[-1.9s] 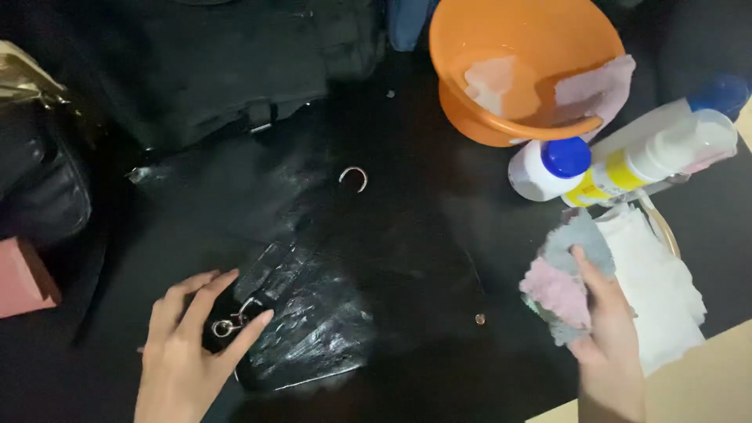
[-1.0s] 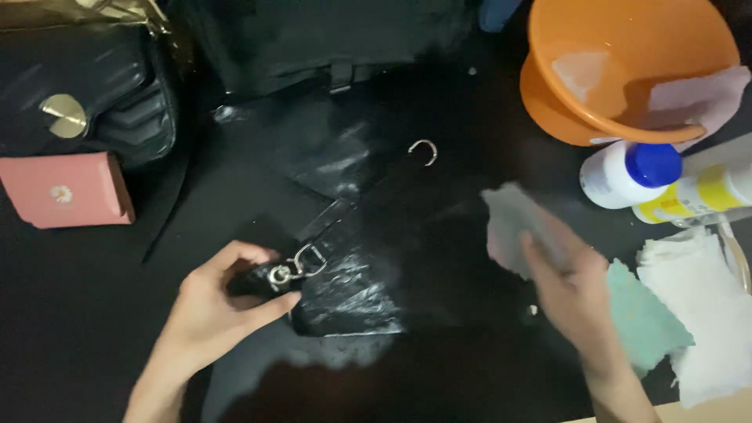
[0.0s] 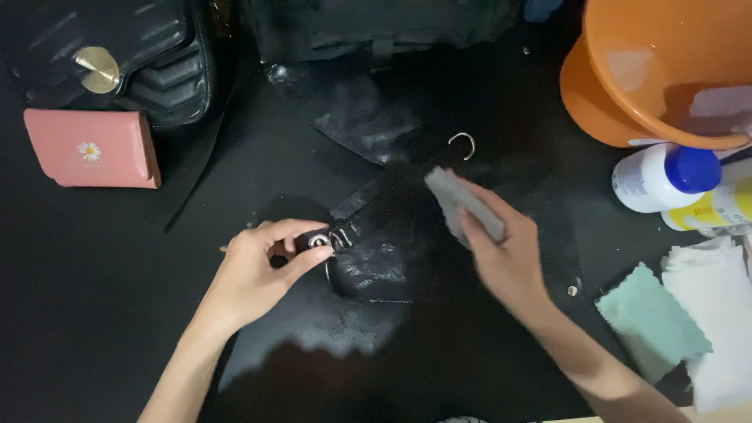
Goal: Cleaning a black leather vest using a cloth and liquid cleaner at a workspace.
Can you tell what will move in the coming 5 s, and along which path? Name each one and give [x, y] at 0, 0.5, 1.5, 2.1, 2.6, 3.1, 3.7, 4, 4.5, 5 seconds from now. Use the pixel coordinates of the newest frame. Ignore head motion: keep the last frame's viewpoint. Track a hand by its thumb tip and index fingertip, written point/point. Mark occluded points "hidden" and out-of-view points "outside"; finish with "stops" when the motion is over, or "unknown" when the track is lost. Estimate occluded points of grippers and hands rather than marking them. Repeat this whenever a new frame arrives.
grey and pink cleaning cloth: [463, 206] [399, 199] [397, 200] [515, 154] [510, 127] [325, 145] [438, 126] [453, 108] [401, 125] [516, 118]
black leather vest with buckled strap: [423, 190] [425, 187] [430, 185] [441, 188] [430, 235] [426, 229] [424, 229] [422, 224] [424, 228] [427, 229]
left hand: [330, 252]/[330, 225] [319, 252]/[314, 237] [332, 254]/[330, 238] [348, 282]/[350, 270] [271, 172]/[255, 152] [270, 145]/[270, 130] [273, 142]/[272, 130] stops
right hand: [469, 223]/[459, 185] [393, 242]/[356, 205] [389, 245]/[359, 199] [500, 182]/[495, 136] [531, 139]/[528, 120] [304, 180]/[282, 137] [427, 157]/[417, 110] [437, 151]/[442, 123] [383, 155]/[371, 109] [494, 137]/[500, 89]

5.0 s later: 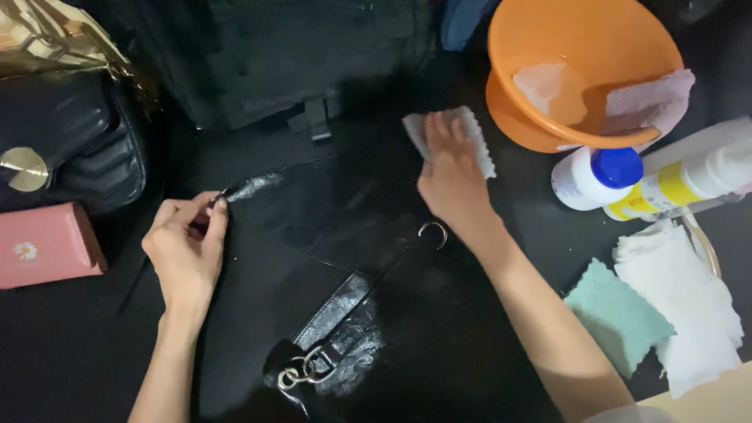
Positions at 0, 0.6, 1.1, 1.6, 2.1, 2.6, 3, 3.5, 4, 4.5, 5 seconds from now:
grey and pink cleaning cloth: [450, 141] [446, 152] [401, 201] [353, 229] [387, 272] [440, 232] [428, 221] [339, 279] [368, 221] [255, 189] [345, 155]
left hand: [220, 201]/[218, 194] [212, 206]/[199, 182] [365, 207]/[376, 197] [349, 207]/[367, 209] [339, 211]/[365, 189] [383, 261]/[398, 219] [369, 247]/[370, 230] [344, 312]/[344, 233] [349, 263]/[361, 259] [225, 199]/[219, 192] [220, 198]/[220, 192]
right hand: [434, 162]/[430, 117] [461, 149]/[459, 120] [428, 180]/[422, 161] [388, 238]/[382, 199] [392, 255]/[377, 237] [416, 248]/[415, 215] [408, 212]/[403, 215] [321, 291]/[321, 297] [342, 241]/[348, 238] [243, 217]/[252, 215] [323, 181]/[332, 162]

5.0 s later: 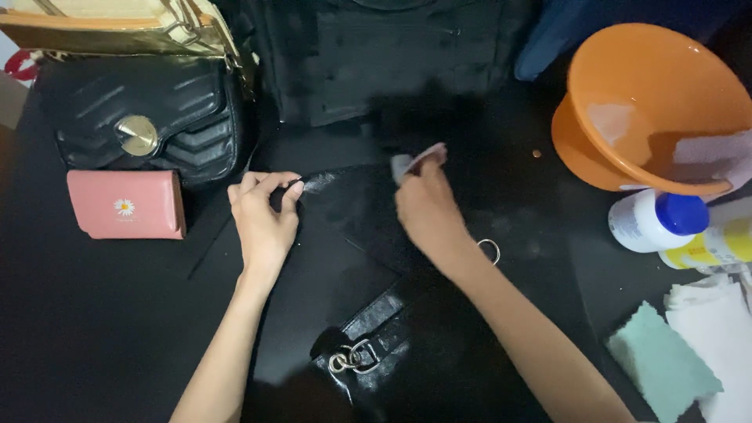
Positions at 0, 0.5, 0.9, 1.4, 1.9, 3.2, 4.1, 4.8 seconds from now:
grey and pink cleaning cloth: [417, 162] [379, 169] [450, 150] [440, 151] [444, 150] [513, 155] [536, 167] [452, 160]
black leather vest with buckled strap: [435, 268] [432, 269] [431, 268] [428, 268] [419, 264] stops
left hand: [297, 185]/[297, 179] [297, 183]/[299, 178] [295, 181]/[300, 179] [299, 183]/[298, 177] [292, 176]/[291, 172] [291, 171]/[290, 167] stops
right hand: [394, 183]/[402, 167] [373, 186]/[382, 169] [438, 170]/[447, 161] [431, 166]/[431, 154] [431, 173]/[445, 150] [493, 174]/[499, 170] [500, 208]/[499, 192] [446, 194]/[444, 185]

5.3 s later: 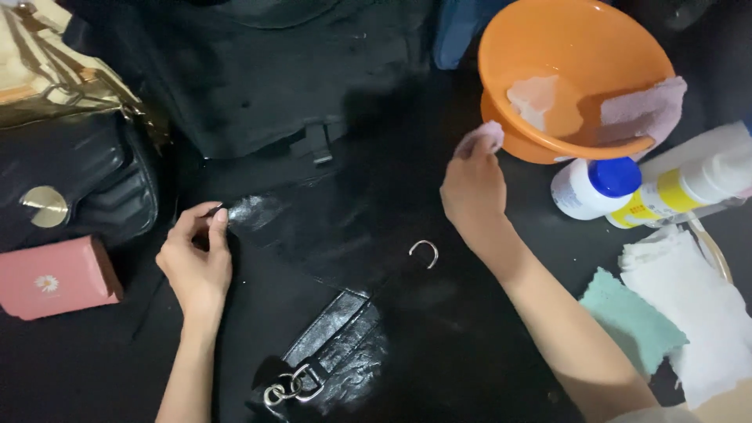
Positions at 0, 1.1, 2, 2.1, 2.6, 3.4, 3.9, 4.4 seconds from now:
grey and pink cleaning cloth: [479, 141] [296, 230] [289, 250] [285, 240] [253, 206] [287, 190] [360, 165] [302, 180]
left hand: [219, 210]/[218, 206] [217, 213]/[217, 203] [203, 217]/[211, 200] [205, 216]/[211, 200] [214, 212]/[215, 200] [220, 213]/[216, 201] stops
right hand: [461, 177]/[463, 169] [323, 244]/[315, 255] [317, 271]/[308, 273] [320, 262]/[309, 268] [259, 236]/[254, 226] [286, 217]/[286, 209] [341, 208]/[352, 199] [285, 208]/[308, 210]

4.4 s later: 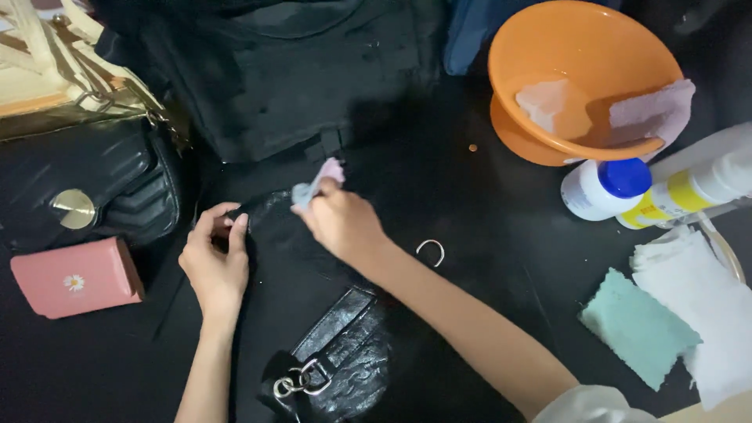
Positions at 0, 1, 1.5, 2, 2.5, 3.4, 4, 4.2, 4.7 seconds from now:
grey and pink cleaning cloth: [317, 184] [349, 173] [434, 152] [485, 146] [498, 162] [424, 166] [414, 168] [444, 158] [280, 203]
left hand: [241, 218]/[236, 208] [242, 218]/[234, 209] [241, 218]/[234, 208] [241, 218]/[234, 209] [241, 218]/[233, 208] [242, 218]/[234, 209] [244, 220]/[236, 209] [241, 219]/[234, 206] [255, 225]/[242, 202]
right hand: [301, 211]/[322, 213] [350, 201]/[352, 207] [426, 180]/[430, 186] [474, 175]/[475, 176] [484, 194]/[482, 187] [431, 187]/[430, 187] [408, 197]/[411, 199] [429, 188]/[433, 194] [279, 225]/[288, 231]

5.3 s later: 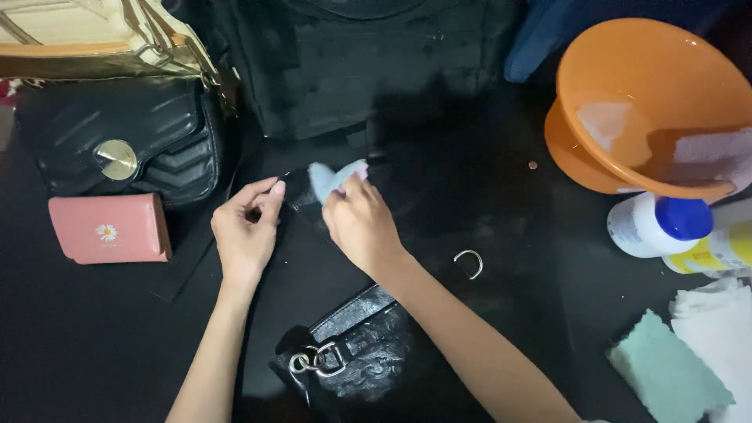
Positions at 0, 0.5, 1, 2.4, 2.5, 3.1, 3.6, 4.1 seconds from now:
grey and pink cleaning cloth: [335, 180] [308, 193] [313, 190] [305, 196] [317, 192] [334, 185] [327, 184] [390, 170]
right hand: [331, 201]/[336, 201] [320, 216]/[317, 219] [321, 214]/[320, 218] [315, 220]/[315, 224] [322, 221]/[320, 218] [335, 211]/[334, 207] [330, 213]/[328, 206] [381, 204]/[385, 207]

